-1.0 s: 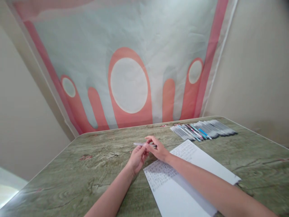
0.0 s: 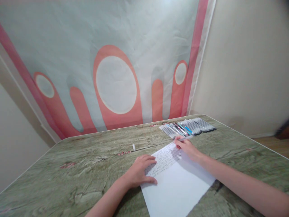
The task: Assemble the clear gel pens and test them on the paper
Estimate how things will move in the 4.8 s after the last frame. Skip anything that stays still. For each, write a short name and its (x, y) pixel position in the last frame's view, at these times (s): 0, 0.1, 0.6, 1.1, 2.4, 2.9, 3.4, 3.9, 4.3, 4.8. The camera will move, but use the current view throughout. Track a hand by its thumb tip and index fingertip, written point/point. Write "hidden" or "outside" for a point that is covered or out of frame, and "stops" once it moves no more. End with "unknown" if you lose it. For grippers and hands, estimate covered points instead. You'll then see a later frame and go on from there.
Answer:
clear gel pen with black end: (184, 139) (193, 141) (203, 145) (202, 143) (202, 143) (202, 143) (203, 143) (164, 140) (155, 141) (156, 141)
white paper with handwriting: (175, 180) (177, 179) (182, 170) stops
left hand: (157, 187)/(159, 163) (158, 185)/(159, 163) (161, 168)/(161, 155) stops
right hand: (175, 142)/(175, 143) (182, 145)/(182, 146) (192, 147)/(192, 147) (193, 146)/(195, 149) (193, 146)/(195, 149) (193, 146)/(196, 149) (194, 145)/(195, 148) (157, 139)/(157, 141) (150, 140)/(149, 142) (150, 140)/(149, 141)

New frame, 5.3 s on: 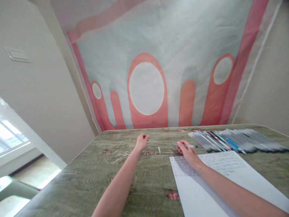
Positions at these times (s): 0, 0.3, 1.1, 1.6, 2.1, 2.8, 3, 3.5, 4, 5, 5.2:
clear gel pen with black end: (186, 146) (187, 148) (184, 155) (185, 155) (185, 155) (184, 155) (184, 155) (184, 155) (184, 155) (183, 153) (176, 155)
clear pen cap: (159, 150) hidden hidden hidden hidden hidden hidden hidden hidden hidden (161, 142)
left hand: (149, 136)/(149, 138) (172, 141)/(169, 141) (169, 143)/(167, 142) (169, 143)/(167, 141) (170, 144)/(168, 142) (170, 144)/(169, 142) (170, 144)/(170, 142) (170, 144)/(170, 141) (171, 145)/(171, 141) (162, 149)/(160, 146) (160, 140)/(161, 139)
right hand: (179, 142)/(178, 145) (180, 143)/(178, 144) (177, 151)/(174, 149) (178, 151)/(175, 149) (177, 151)/(174, 148) (178, 151)/(174, 149) (178, 151)/(174, 148) (178, 151)/(175, 148) (178, 151)/(175, 148) (177, 149)/(175, 147) (174, 157)/(170, 153)

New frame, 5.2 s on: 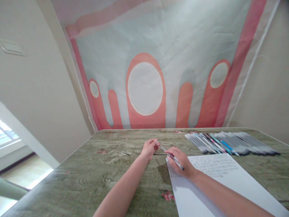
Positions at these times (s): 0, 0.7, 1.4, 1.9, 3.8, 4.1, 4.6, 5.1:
clear gel pen with black end: (172, 157) (172, 155) (174, 152) (185, 137) hidden hidden hidden hidden
clear pen cap: (157, 143) (162, 144) (165, 141) (181, 132) hidden hidden hidden hidden
white paper with handwriting: (218, 186) (218, 186) (218, 186) (234, 186) (286, 193) stops
bunch of assorted gel pens: (211, 143) (211, 143) (211, 143) (211, 143) (206, 141) (203, 141) (193, 142) (189, 142)
left hand: (157, 141)/(158, 140) (163, 142)/(163, 143) (164, 140)/(165, 139) outside/(203, 178) unknown
right hand: (170, 158)/(166, 154) (171, 156)/(166, 152) (172, 152)/(166, 150) (184, 138)/(183, 135) (219, 139)/(227, 140) (213, 140)/(217, 140) (200, 143)/(199, 143) (196, 146)/(191, 140)

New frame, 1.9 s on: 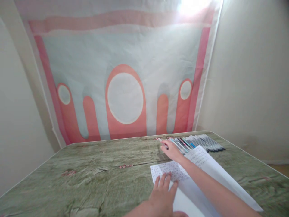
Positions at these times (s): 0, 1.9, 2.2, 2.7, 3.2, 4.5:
white paper with handwriting: (199, 184) (219, 181) stops
bunch of assorted gel pens: (183, 145) (180, 146) (177, 146) (169, 148) (166, 149) (164, 150)
right hand: (162, 146)/(161, 143) (190, 143)/(195, 143) (185, 144)/(188, 144) (176, 149)/(175, 149) (172, 152)/(169, 147) (169, 149)/(166, 143)

